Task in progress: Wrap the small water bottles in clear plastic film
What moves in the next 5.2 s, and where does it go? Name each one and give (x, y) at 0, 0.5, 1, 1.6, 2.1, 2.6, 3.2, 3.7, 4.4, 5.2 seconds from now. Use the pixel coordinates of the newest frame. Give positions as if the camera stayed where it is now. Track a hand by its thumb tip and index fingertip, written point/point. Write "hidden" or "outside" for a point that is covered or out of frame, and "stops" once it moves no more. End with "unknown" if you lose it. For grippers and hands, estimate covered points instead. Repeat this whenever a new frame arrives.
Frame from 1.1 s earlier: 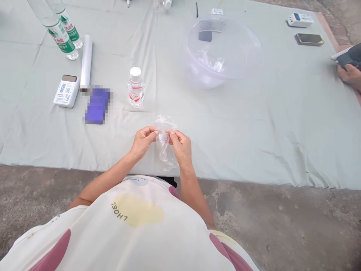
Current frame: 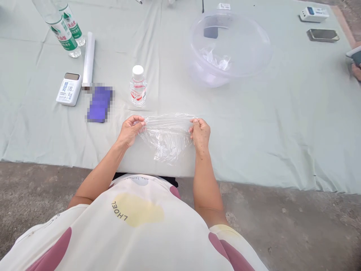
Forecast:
small water bottle with red label: (138, 87) (138, 87) (138, 87) (138, 87) (138, 87) (138, 87) (138, 87) (138, 87) (138, 87) (154, 142)
sheet of clear plastic film: (168, 135) (171, 127) (166, 136) (169, 137) (175, 142) (170, 145) (168, 143) (169, 146) (170, 142) (170, 138)
left hand: (146, 124)/(142, 121) (138, 115)/(138, 115) (134, 125)/(137, 122) (143, 132)/(144, 126) (148, 145)/(149, 124) (147, 146)/(149, 123) (145, 148)/(154, 133) (144, 152)/(154, 132) unknown
right hand: (194, 120)/(189, 123) (216, 111)/(205, 113) (194, 119)/(190, 120) (193, 123)/(190, 124) (205, 124)/(204, 124) (158, 122)/(161, 121) (147, 112)/(148, 114) (161, 137)/(156, 133) (185, 97)/(190, 87) (152, 145)/(157, 139)

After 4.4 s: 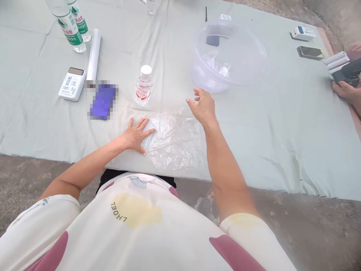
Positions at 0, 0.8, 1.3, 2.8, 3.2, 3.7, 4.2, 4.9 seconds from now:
small water bottle with red label: (144, 87) (157, 140) (153, 141) (152, 141) (152, 141) (154, 141) (150, 130) (151, 119)
sheet of clear plastic film: (171, 142) (172, 138) (170, 142) (172, 140) (169, 144) (171, 147) (168, 145) (157, 143)
right hand: (187, 98)/(193, 89) (155, 143)/(159, 137) (148, 142)/(154, 142) (147, 106)/(148, 106) (142, 114)/(143, 115) (153, 123)/(148, 120) (157, 117)/(159, 117) (167, 121)/(173, 122)

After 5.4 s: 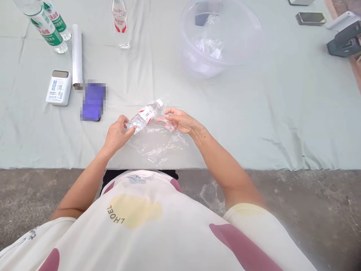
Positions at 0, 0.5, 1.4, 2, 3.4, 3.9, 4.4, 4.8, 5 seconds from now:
small water bottle with red label: (144, 117) (148, 123) (165, 124) (192, 129) (181, 133) (164, 121) (155, 25) (151, 17) (150, 16)
sheet of clear plastic film: (159, 137) (173, 131) (185, 128) (197, 127) (181, 133) (164, 121) (152, 18) (149, 14) (149, 10)
left hand: (134, 127)/(128, 124) (147, 138)/(138, 139) (161, 133)/(162, 126) (204, 160)/(207, 158) (161, 121)/(173, 129) (160, 113)/(167, 115) (162, 117)/(170, 120) stops
right hand: (163, 117)/(167, 115) (206, 94)/(205, 91) (169, 135)/(168, 126) (202, 125)/(195, 118) (201, 121)/(204, 109) (169, 108)/(175, 100) (163, 9)/outside (150, 7)/(155, 1) outside

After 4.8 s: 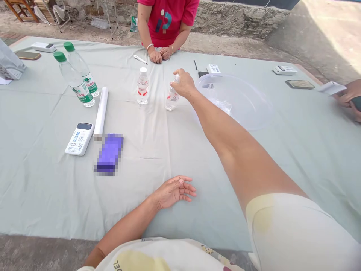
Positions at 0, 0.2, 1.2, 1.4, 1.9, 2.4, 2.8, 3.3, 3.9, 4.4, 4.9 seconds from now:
small water bottle with red label: (173, 93) (193, 87) stops
sheet of clear plastic film: (173, 93) (182, 76) stops
small water bottle with red label: (143, 87) (143, 87) (155, 136) (160, 146) (163, 149) stops
sheet of clear plastic film: hidden hidden hidden hidden hidden hidden (257, 91) (197, 191) (194, 194) (195, 199) (186, 200)
left hand: (183, 180)/(191, 181) (184, 179)/(191, 181) (184, 181)/(190, 181) (184, 181)/(191, 181) (185, 181)/(191, 182) (185, 181)/(190, 181) (185, 181)/(191, 181) (186, 185)/(189, 180) (187, 186)/(186, 176) (185, 188)/(182, 188) (182, 189)/(178, 191)
right hand: (169, 81)/(173, 77) (165, 71)/(171, 69) (154, 144)/(152, 138) (156, 148)/(161, 143) (182, 138)/(175, 129) (209, 106)/(211, 106) (276, 90)/(260, 91) (194, 219)/(194, 225) (189, 191)/(189, 192) (190, 193)/(192, 194) (194, 191)/(184, 188)

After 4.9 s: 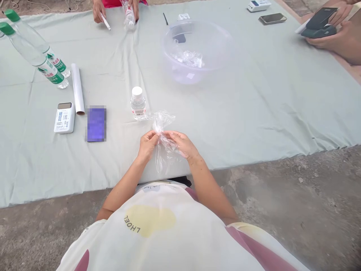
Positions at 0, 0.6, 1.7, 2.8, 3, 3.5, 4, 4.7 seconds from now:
small water bottle with red label: (138, 104) (138, 104) (138, 104) (152, 140) (151, 140) (148, 141) (148, 144) (157, 139)
left hand: (162, 133)/(160, 137) (151, 132)/(148, 135) (149, 158)/(143, 135) (150, 160)/(142, 131) (150, 161)/(142, 132) (139, 159)/(136, 161) (140, 166)/(141, 168) (165, 162)/(167, 164)
right hand: (169, 130)/(165, 134) (183, 124)/(185, 128) (208, 118)/(207, 119) (146, 140)/(155, 142) (145, 138)/(154, 130) (143, 133)/(147, 124) (135, 123)/(129, 127) (161, 123)/(153, 126)

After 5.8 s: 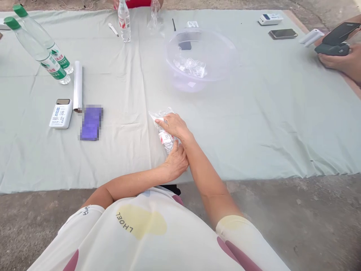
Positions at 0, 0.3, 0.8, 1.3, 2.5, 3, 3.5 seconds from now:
small water bottle with red label: (166, 137) (170, 136) (185, 137) (188, 140) (137, 128) (140, 71) (133, 56)
sheet of clear plastic film: (167, 135) (170, 135) (185, 138) (189, 143) (134, 127) (139, 70) (132, 55)
right hand: (157, 120)/(166, 129) (161, 123)/(163, 117) (189, 122)/(187, 112) (181, 128)/(186, 116) (146, 125)/(142, 126) (150, 42)/(149, 47) (135, 18)/(146, 14)

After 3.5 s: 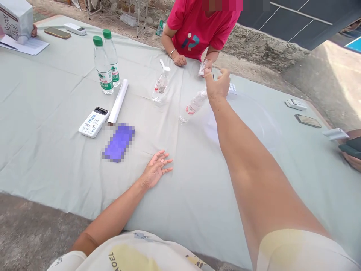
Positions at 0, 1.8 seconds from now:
right hand: (205, 68)/(213, 66) (242, 129)/(248, 129)

